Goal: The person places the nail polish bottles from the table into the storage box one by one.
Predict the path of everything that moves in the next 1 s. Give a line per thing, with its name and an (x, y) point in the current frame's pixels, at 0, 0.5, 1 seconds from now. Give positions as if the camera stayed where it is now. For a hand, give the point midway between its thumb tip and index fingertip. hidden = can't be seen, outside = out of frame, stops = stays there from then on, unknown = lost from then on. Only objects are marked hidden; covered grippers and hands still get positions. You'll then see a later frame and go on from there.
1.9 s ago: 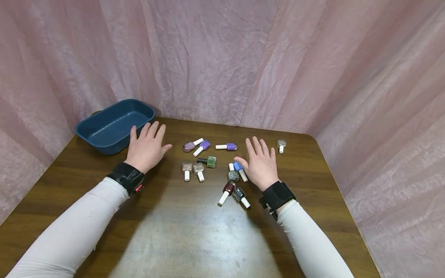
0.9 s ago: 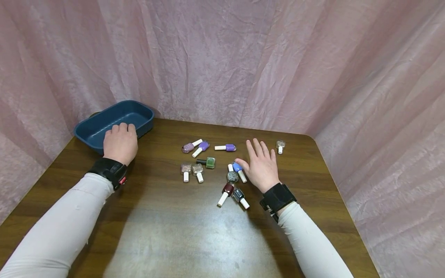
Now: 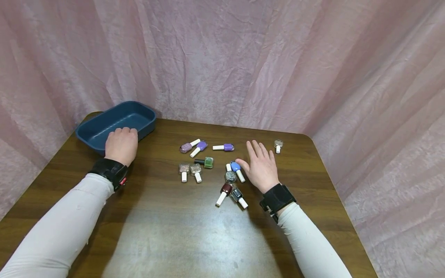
blue plastic storage box: (116, 126) (127, 126) (136, 127)
left hand: (131, 137) (139, 138) (146, 140)

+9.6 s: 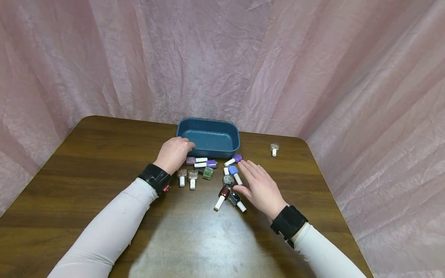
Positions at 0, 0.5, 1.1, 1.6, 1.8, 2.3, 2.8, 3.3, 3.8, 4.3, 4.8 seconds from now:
black nail polish bottle with white cap: (236, 202) (236, 202) (236, 202) (236, 202) (237, 200) (237, 200) (237, 200) (236, 201) (238, 189) (236, 166) (234, 150)
right hand: (234, 175) (234, 184) (231, 193) (231, 198) (232, 199) (234, 200) (238, 202) (239, 201) (240, 190) (239, 168) (236, 152)

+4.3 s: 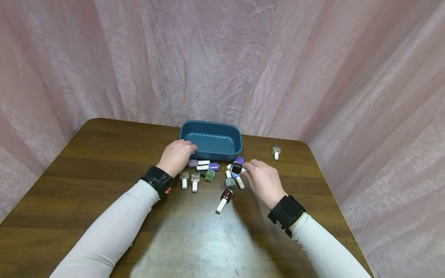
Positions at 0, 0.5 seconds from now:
black nail polish bottle with white cap: (238, 168) (236, 153)
right hand: (240, 170) (238, 155)

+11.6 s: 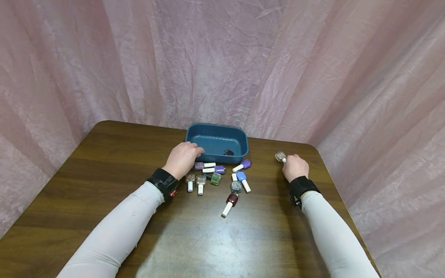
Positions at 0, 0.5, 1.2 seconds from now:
clear glitter nail polish bottle with white cap: (281, 157) (273, 154) (260, 149)
right hand: (286, 165) (278, 161) (264, 156)

